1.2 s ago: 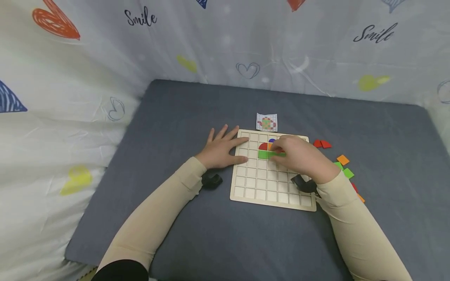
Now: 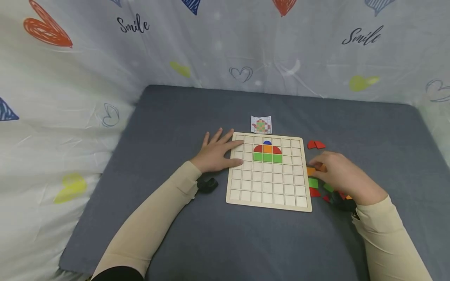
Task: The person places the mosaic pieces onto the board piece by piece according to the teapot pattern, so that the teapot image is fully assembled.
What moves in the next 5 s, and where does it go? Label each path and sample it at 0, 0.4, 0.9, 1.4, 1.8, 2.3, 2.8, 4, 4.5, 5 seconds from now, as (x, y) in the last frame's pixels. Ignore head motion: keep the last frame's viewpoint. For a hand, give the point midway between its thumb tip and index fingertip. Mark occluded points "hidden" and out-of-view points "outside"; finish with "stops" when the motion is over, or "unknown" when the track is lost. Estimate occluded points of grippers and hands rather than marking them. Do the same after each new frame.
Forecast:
orange square tile: (311, 171) (312, 172) (312, 167) (293, 164) (280, 166) (278, 168) stops
right hand: (307, 172) (309, 174) (309, 171) (292, 166) (279, 168) (277, 167) (276, 167) (298, 161) (309, 180) (310, 186)

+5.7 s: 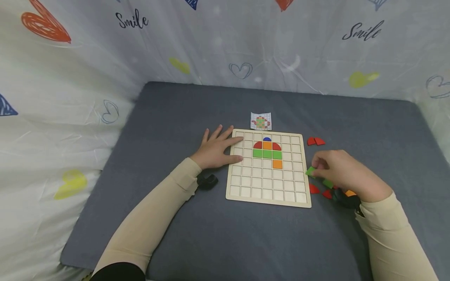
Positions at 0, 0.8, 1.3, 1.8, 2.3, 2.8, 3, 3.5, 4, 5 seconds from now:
green square tile: (311, 172) (278, 160) (267, 159) (267, 164) stops
orange square tile: hidden hidden hidden (321, 162) (321, 162) (321, 162) (321, 162) (321, 162) (319, 162) (310, 159)
right hand: (310, 174) (279, 162) (268, 162) (265, 163) (266, 163) (286, 154) (294, 153) (312, 152) (318, 161) (309, 157)

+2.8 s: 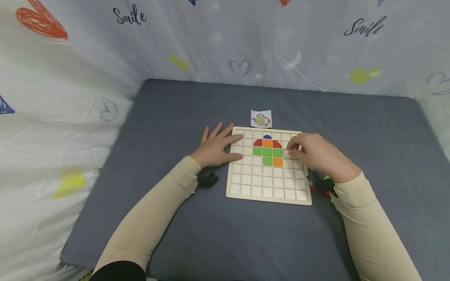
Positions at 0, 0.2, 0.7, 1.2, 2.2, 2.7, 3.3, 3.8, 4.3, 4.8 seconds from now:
orange square tile: (321, 160) (321, 160) (321, 160) (320, 160) (311, 157) (299, 151) (273, 153) (262, 155) (257, 158) (257, 160)
right hand: (287, 152) (295, 151) (313, 150) (318, 159) (309, 155) (297, 150) (271, 153) (258, 155) (255, 157) (255, 159)

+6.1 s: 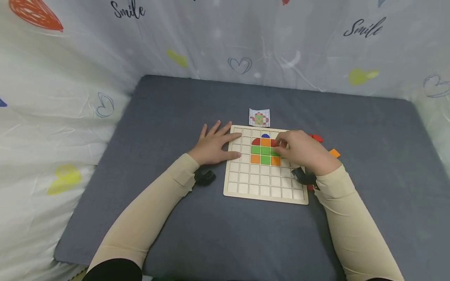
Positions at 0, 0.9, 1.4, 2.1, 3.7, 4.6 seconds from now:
green square tile: (329, 161) (329, 161) (329, 161) (329, 160) (295, 159) (275, 170)
right hand: (273, 149) (299, 150) (318, 153) (328, 159) (295, 161) (274, 171)

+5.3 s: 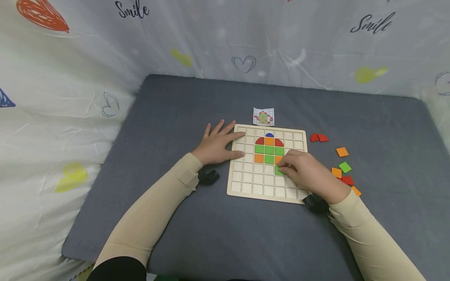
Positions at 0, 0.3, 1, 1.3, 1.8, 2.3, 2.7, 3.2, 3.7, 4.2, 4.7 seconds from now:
orange square tile: (336, 173) (336, 173) (336, 173) (336, 173) (336, 173) (336, 173) (331, 169) (320, 168) (320, 169) (296, 164) (273, 167)
right hand: (277, 170) (277, 171) (289, 172) (298, 171) (318, 173) (329, 171) (324, 170) (316, 169) (316, 166) (294, 161) (270, 165)

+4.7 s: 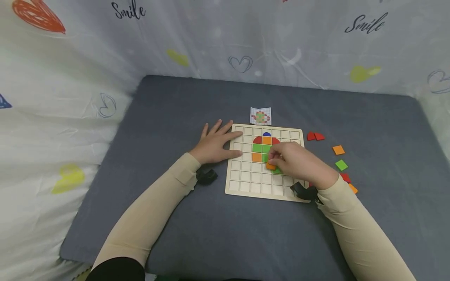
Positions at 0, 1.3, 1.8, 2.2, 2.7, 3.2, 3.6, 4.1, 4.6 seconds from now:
green square tile: (341, 165) (341, 165) (341, 165) (341, 164) (341, 164) (341, 164) (331, 163) (320, 160) (312, 157)
right hand: (268, 163) (263, 168) (276, 161) (306, 151) (329, 159) (342, 165) (332, 164) (321, 159) (311, 155)

